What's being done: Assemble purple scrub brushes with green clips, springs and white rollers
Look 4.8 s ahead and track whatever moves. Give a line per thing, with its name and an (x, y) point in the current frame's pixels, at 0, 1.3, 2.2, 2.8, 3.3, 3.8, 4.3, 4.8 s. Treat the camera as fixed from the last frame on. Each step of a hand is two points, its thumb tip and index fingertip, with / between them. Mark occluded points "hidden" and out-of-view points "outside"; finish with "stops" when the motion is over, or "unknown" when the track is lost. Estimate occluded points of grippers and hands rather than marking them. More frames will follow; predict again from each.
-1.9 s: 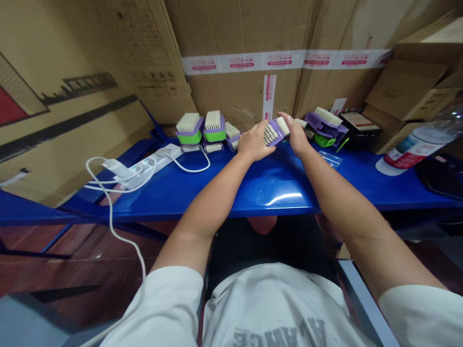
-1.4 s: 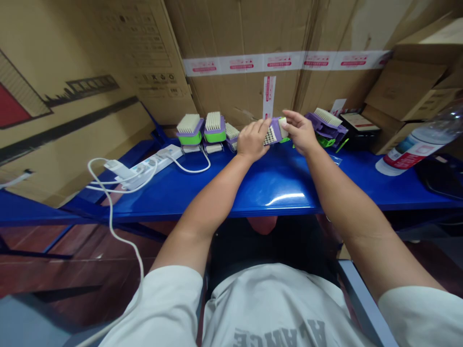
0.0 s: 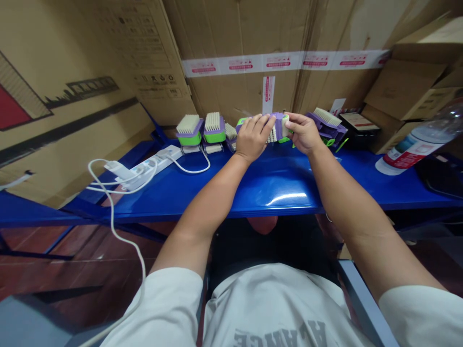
clear plastic cover: (331, 159) (331, 159) (331, 159) (309, 169) (293, 167) (275, 152) (277, 146) (280, 145)
left hand: (264, 138)/(274, 118) (264, 144)/(268, 115) (264, 146)/(267, 117) (263, 146)/(267, 117) (262, 145)/(267, 117) (260, 140)/(260, 112) stops

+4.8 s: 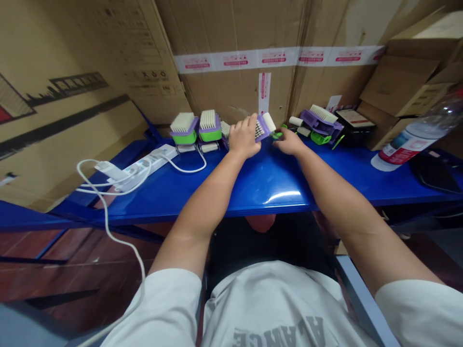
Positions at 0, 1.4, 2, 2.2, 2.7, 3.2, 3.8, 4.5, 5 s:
purple scrub brush with green base: (263, 126) (266, 132) (266, 132) (266, 132) (266, 133) (266, 133) (267, 138) stops
clear plastic cover: (276, 143) (278, 125) (278, 125) (278, 125) (278, 126) (278, 126) (278, 130) stops
left hand: (258, 143)/(257, 112) (258, 145)/(262, 120) (259, 146)/(263, 120) (259, 145)/(263, 120) (259, 146)/(263, 120) (259, 147)/(264, 120) (261, 149)/(267, 124) stops
right hand: (273, 144)/(275, 133) (274, 130)/(274, 115) (273, 130)/(274, 117) (273, 131)/(274, 118) (273, 131)/(273, 118) (272, 132)/(273, 119) (266, 135)/(270, 130) (263, 132)/(268, 132) (264, 133)/(269, 132)

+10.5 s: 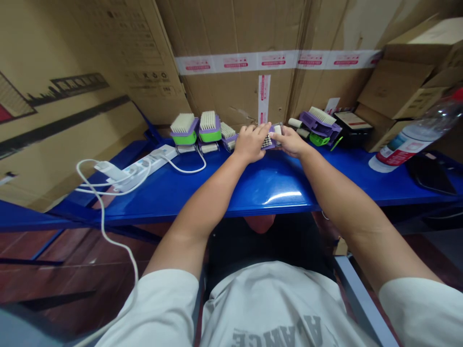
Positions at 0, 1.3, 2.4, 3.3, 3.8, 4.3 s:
purple scrub brush with green base: (268, 140) (267, 139) (279, 137) (239, 120) (231, 122) (224, 124)
clear plastic cover: (277, 131) (278, 130) (293, 126) hidden hidden hidden
left hand: (260, 150)/(269, 123) (261, 149)/(269, 123) (267, 153)/(284, 135) (245, 132)/(246, 108) (235, 133)/(239, 112) (230, 133)/(232, 115)
right hand: (264, 134)/(266, 132) (264, 132)/(268, 131) (285, 121)/(281, 128) (293, 119)/(287, 126) stops

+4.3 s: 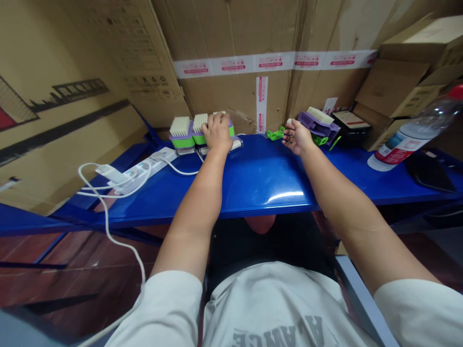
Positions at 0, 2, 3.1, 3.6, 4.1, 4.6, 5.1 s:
purple scrub brush with white bristles: (319, 120) hidden (271, 146) (268, 151) (266, 152) (267, 149) (267, 141)
white roller: (294, 122) (294, 122) (292, 126) (291, 130) stops
thin green plastic lever: hidden (289, 140) (289, 140) (289, 140) (287, 140) (288, 137) (292, 128)
left hand: (229, 134)/(231, 116) (238, 132)/(244, 132) (265, 157)/(267, 135) (264, 163)/(267, 137) (260, 163)/(264, 138) (262, 161)/(265, 136) (262, 154)/(263, 128)

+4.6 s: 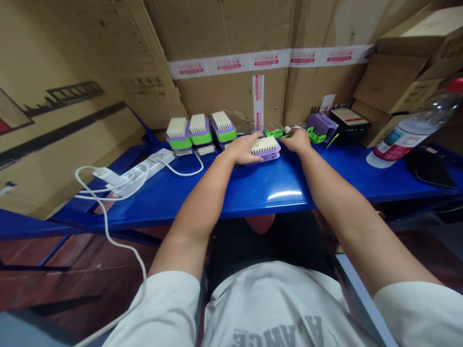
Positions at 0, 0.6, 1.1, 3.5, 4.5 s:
purple scrub brush with white bristles: (265, 148) (264, 140) (263, 136) (263, 140) (263, 144)
thin green plastic lever: (285, 136) (289, 127) (292, 124) (287, 126) (279, 134)
left hand: (260, 161)/(263, 135) (259, 154)/(260, 127) (259, 151)/(258, 123) (259, 153)/(257, 125) (258, 156)/(259, 127)
right hand: (279, 140)/(284, 139) (283, 131)/(291, 124) (289, 117)/(294, 115) (279, 130)/(288, 122) (278, 144)/(277, 132)

